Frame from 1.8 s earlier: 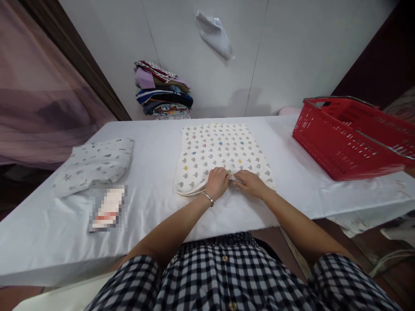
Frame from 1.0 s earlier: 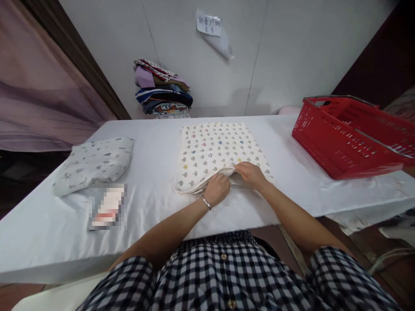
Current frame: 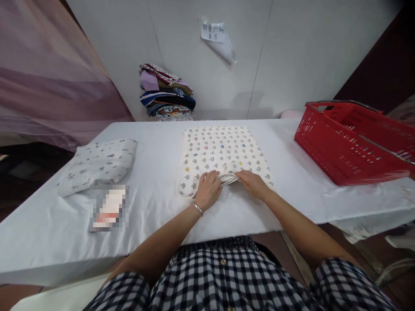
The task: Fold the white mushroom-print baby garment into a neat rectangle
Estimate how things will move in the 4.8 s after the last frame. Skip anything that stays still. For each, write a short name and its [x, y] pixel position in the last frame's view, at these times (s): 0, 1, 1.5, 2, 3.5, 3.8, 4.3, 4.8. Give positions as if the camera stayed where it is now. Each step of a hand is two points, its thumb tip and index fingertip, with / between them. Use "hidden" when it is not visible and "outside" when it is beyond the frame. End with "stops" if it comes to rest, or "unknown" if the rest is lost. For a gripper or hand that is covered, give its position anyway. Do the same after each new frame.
left hand: [221, 186]/[222, 184] [219, 183]/[223, 184] [219, 179]/[219, 178] [218, 184]/[223, 185] [227, 182]/[225, 184] [230, 188]/[227, 187] [227, 184]/[225, 185] [220, 173]/[217, 178]
right hand: [240, 179]/[233, 175] [241, 180]/[230, 172] [239, 181]/[230, 176] [243, 182]/[231, 183] [235, 183]/[231, 183] [234, 183]/[232, 185] [235, 183]/[230, 183] [260, 187]/[255, 183]

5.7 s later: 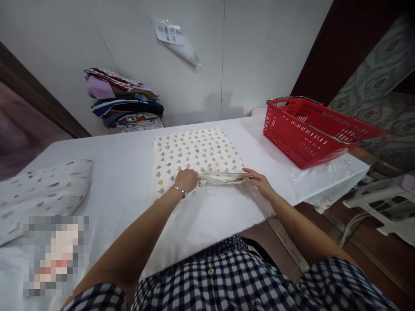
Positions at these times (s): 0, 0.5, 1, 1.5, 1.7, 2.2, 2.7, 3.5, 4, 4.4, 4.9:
white mushroom-print baby garment: [195, 155] [196, 155] [194, 155] [195, 157] [197, 152] [193, 161] [192, 127] [198, 148] [202, 157] stops
left hand: [198, 178]/[195, 181] [201, 181]/[197, 185] [202, 183]/[199, 186] [201, 183]/[198, 186] [193, 170]/[196, 171] [182, 179]/[184, 185] [170, 89]/[173, 94] [192, 177]/[197, 178] [201, 193]/[207, 191] [206, 192]/[210, 191] [207, 188]/[208, 187]
right hand: [247, 179]/[242, 177] [246, 178]/[249, 177] [249, 183]/[248, 183] [251, 183]/[248, 180] [259, 171]/[255, 164] [261, 171]/[257, 167] [237, 85]/[235, 85] [243, 168]/[241, 169] [259, 181]/[256, 179] [240, 190]/[230, 182] [213, 188]/[210, 187]

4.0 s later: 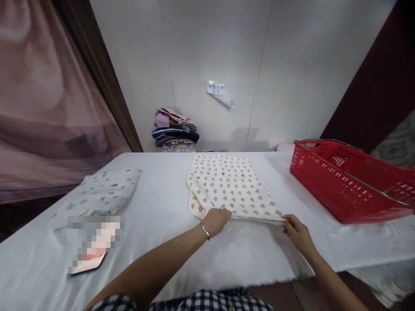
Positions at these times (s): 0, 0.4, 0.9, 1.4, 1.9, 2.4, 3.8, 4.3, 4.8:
white mushroom-print baby garment: [227, 184] [227, 188] [226, 186] [227, 187] [225, 189] [221, 192] [220, 194] [218, 193] [216, 193]
left hand: [221, 221]/[227, 220] [225, 221]/[229, 222] [228, 218]/[228, 216] [202, 210]/[209, 201] [184, 219]/[190, 221] [174, 222]/[173, 209] [180, 217]/[180, 216] [178, 215]/[180, 214] [175, 215]/[180, 215]
right hand: [285, 223]/[281, 221] [262, 229]/[252, 216] [234, 219]/[230, 217] [236, 217]/[231, 215] [229, 227]/[226, 229] [227, 231]/[221, 227] [190, 201]/[190, 203] [186, 206]/[183, 204] [176, 219]/[179, 222]

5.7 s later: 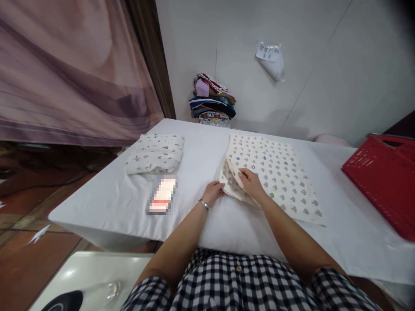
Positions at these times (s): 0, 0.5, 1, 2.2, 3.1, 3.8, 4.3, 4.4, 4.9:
white mushroom-print baby garment: [268, 173] [269, 174] [269, 174] [265, 170] [267, 171] [288, 102] [260, 167] [260, 168] [270, 130]
left hand: [227, 184]/[223, 185] [226, 186]/[222, 187] [226, 187]/[222, 188] [223, 185]/[220, 188] [222, 183]/[221, 186] [241, 55]/[245, 56] [215, 181]/[213, 185] [213, 184]/[212, 188] [231, 96]/[231, 96]
right hand: [239, 174]/[236, 173] [228, 187]/[224, 186] [226, 189]/[223, 189] [316, 219]/[310, 215] [315, 209]/[311, 209] [372, 93]/[377, 93] [312, 207]/[309, 208] [313, 210]/[309, 210] [331, 113]/[333, 111]

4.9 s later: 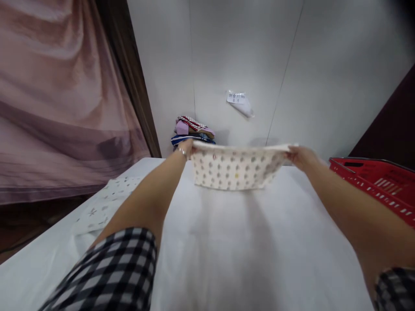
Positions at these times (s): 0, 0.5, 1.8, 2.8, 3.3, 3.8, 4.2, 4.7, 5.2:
white mushroom-print baby garment: [237, 167] [237, 185] [231, 221] [231, 211] [230, 212] [231, 214] [228, 213] stops
left hand: [196, 140]/[196, 139] [188, 186]/[191, 187] [168, 264]/[164, 273] [200, 175]/[201, 175] [201, 175]/[199, 173] [200, 171]/[198, 171] [201, 170]/[198, 170] [201, 169]/[201, 168] [205, 171]/[204, 170]
right hand: [287, 147]/[288, 146] [296, 202]/[294, 199] unknown

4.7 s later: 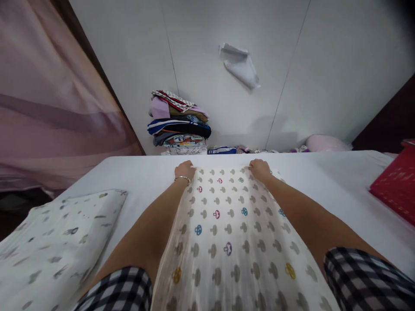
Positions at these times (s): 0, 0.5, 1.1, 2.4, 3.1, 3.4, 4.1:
left hand: [194, 170]/[193, 168] [199, 172]/[198, 169] [209, 172]/[208, 167] unknown
right hand: [251, 167]/[250, 168] [243, 169]/[242, 168] [238, 168]/[239, 169] [273, 168]/[276, 169] [235, 184]/[235, 176] [235, 184]/[235, 176] [211, 181]/[206, 177]

